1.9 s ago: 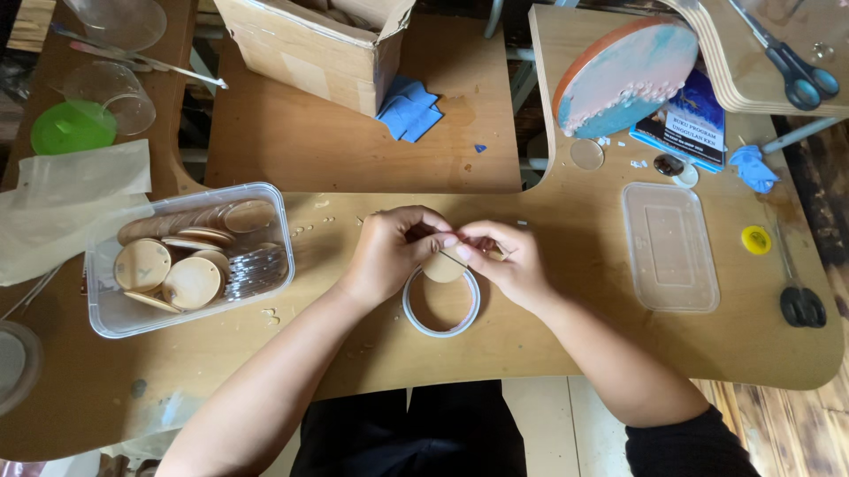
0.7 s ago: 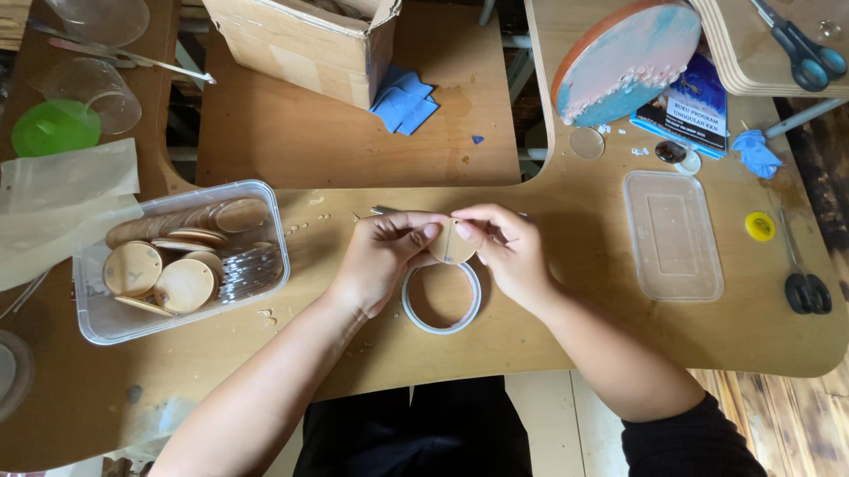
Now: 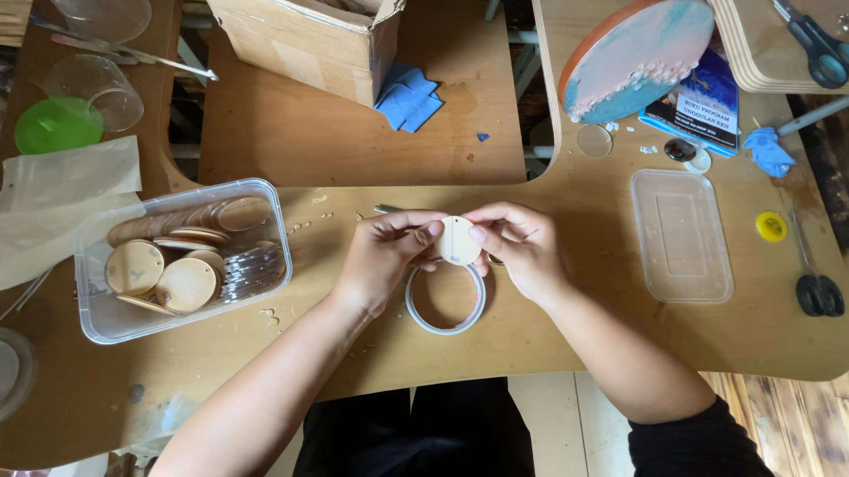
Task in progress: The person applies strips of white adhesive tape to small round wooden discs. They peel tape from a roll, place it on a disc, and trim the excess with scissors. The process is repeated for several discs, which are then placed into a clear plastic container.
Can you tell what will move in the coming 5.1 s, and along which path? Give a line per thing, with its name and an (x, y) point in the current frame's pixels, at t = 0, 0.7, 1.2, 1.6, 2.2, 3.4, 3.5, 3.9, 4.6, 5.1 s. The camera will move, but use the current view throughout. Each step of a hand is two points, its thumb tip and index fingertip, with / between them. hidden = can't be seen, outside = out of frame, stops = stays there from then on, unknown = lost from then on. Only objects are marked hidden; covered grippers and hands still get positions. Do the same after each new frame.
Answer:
small round wooden disc: (459, 240) (453, 240) (425, 216) (426, 219) (427, 225) hidden hidden hidden (450, 235) (450, 235)
roll of white tape: (446, 295) (446, 295) (446, 295) (443, 295) (461, 278) (433, 289) (434, 291) (445, 298) (439, 309) (440, 309)
left hand: (442, 226)/(447, 217) (447, 228)/(460, 218) (415, 204)/(428, 199) (417, 207)/(429, 200) (412, 213)/(429, 205) (447, 232)/(442, 225) (446, 232)/(443, 225) (432, 228)/(449, 211) (443, 228)/(462, 214) (442, 225)/(457, 217)
right hand: (472, 231)/(465, 219) (455, 236)/(456, 213) (462, 257)/(457, 248) (452, 267)/(447, 256) (465, 245)/(464, 239) (449, 252)/(447, 253) (445, 252)/(441, 254) (448, 251)/(448, 253) (444, 259)/(445, 265) (448, 258)/(447, 265)

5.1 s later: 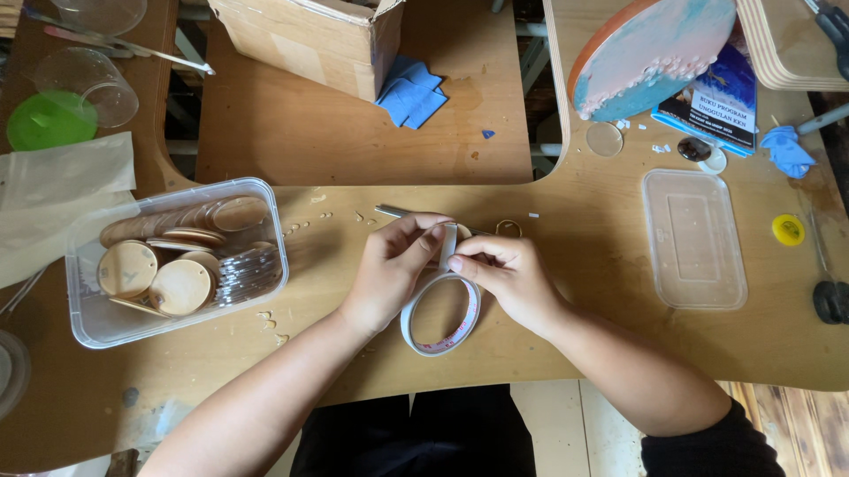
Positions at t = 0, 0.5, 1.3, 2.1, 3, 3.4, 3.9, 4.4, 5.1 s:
small round wooden disc: (452, 237) (449, 239) (449, 239) (449, 239) (439, 233) stops
roll of white tape: (440, 314) (442, 314) (443, 314) (443, 315) (437, 311) (438, 322) (451, 335) stops
left hand: (444, 227)/(460, 218) (458, 235)/(462, 221) (457, 234)/(460, 222) (454, 233)/(459, 223) (438, 224)/(445, 213) (434, 219)/(438, 204) (426, 216)/(442, 205) (436, 218)/(445, 210) (439, 223)/(445, 211)
right hand: (449, 261)/(449, 268) (450, 262)/(447, 267) (451, 262)/(450, 267) (451, 262)/(449, 267) (448, 279)/(449, 268) (444, 280)/(446, 283) (433, 300)/(431, 296) (431, 304)/(430, 297) (433, 307)/(430, 301)

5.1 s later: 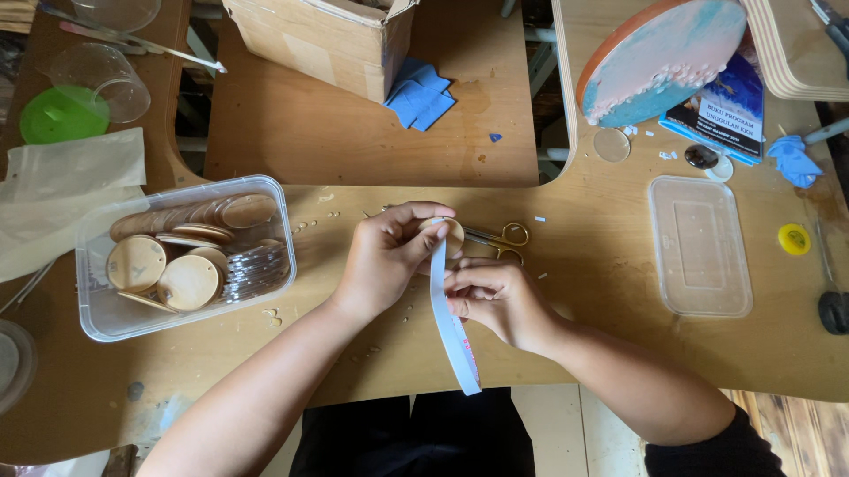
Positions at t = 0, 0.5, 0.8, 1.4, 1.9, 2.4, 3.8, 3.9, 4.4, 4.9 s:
left hand: (447, 225)/(453, 213) (448, 231)/(452, 214) (449, 232)/(453, 214) (453, 235)/(457, 213) (456, 239)/(459, 207) (448, 242)/(455, 219) (444, 250)/(449, 220) (447, 248)/(451, 217) (445, 231)/(455, 204) (433, 229)/(456, 194)

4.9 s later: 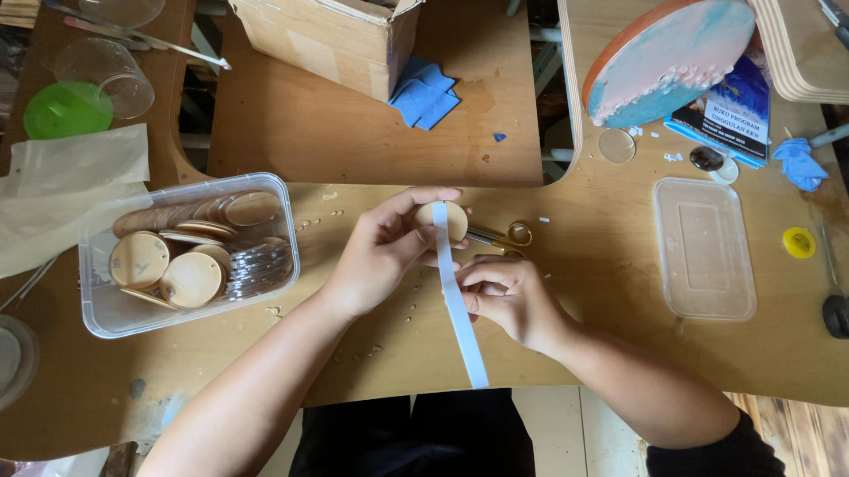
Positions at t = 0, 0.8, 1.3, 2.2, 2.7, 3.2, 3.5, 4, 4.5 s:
left hand: (437, 229)/(461, 194) (448, 237)/(459, 202) (444, 233)/(450, 204) (434, 218)/(454, 207) (430, 224)/(459, 206) (438, 225)/(456, 212) (446, 232)/(454, 216) (445, 239)/(456, 211) (445, 239)/(452, 206)

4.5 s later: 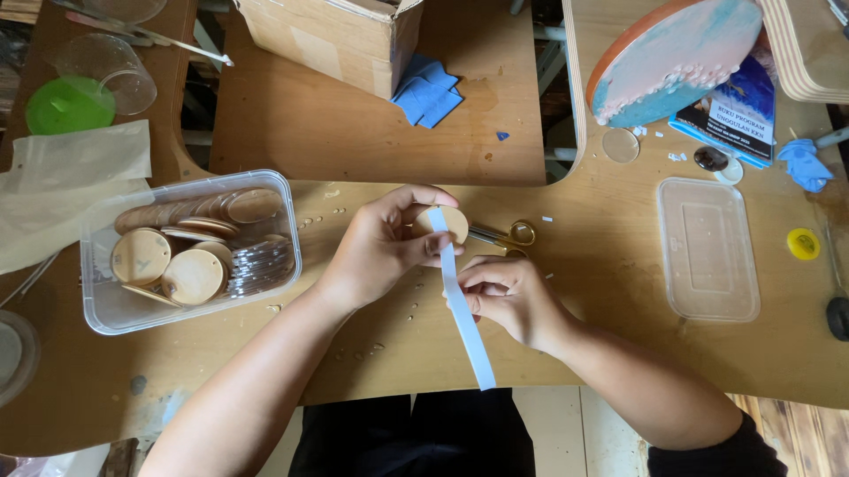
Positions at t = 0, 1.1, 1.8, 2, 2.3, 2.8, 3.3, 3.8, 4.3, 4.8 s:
small round wooden disc: (443, 225) (455, 221) (451, 208) (442, 213) (436, 220) (439, 220) (447, 226) (461, 238) (448, 225) hidden
roll of white tape: (471, 337) (435, 319) (452, 318) (465, 327) (469, 328) (469, 331) (469, 330) (470, 329) (470, 328) (447, 328)
left hand: (447, 238)/(454, 205) (431, 224)/(466, 198) (432, 221)/(456, 185) (432, 212)/(463, 195) (440, 215)/(453, 201) (447, 227)/(463, 206) (444, 237)/(470, 218) (445, 262)/(486, 223) (443, 242)/(478, 211) (451, 237)/(483, 228)
right hand: (451, 303)/(447, 298) (455, 304)/(456, 275) (450, 281)/(442, 269) (451, 293)/(445, 284) (448, 299)/(448, 292) (451, 302)/(449, 296) (449, 298)/(444, 290) (450, 294)/(440, 286) (456, 293)/(443, 285) (452, 296)/(448, 282)

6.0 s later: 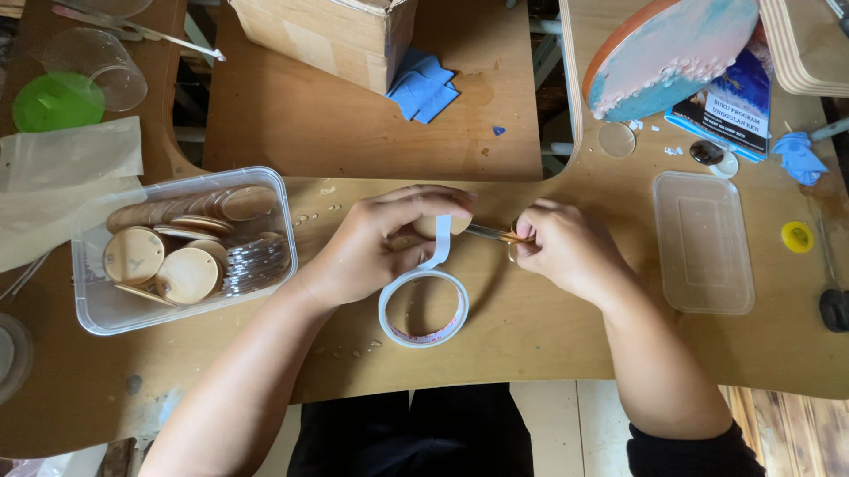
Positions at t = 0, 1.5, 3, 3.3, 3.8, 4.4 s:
small round wooden disc: (444, 223) (441, 227) (442, 245) (442, 246) (439, 242) (437, 236)
gold-handled metal scissors: (488, 232) (545, 255) (544, 254) stops
left hand: (436, 244)/(469, 209) (437, 255)/(462, 216) (452, 270)/(478, 244) (453, 270)/(480, 244) (450, 263)/(478, 240) (446, 258)/(474, 233)
right hand: (522, 251)/(529, 244) (616, 256)/(618, 261) (620, 250)/(616, 259) (611, 264)/(619, 259) (610, 253)/(616, 258) (616, 250)/(620, 256)

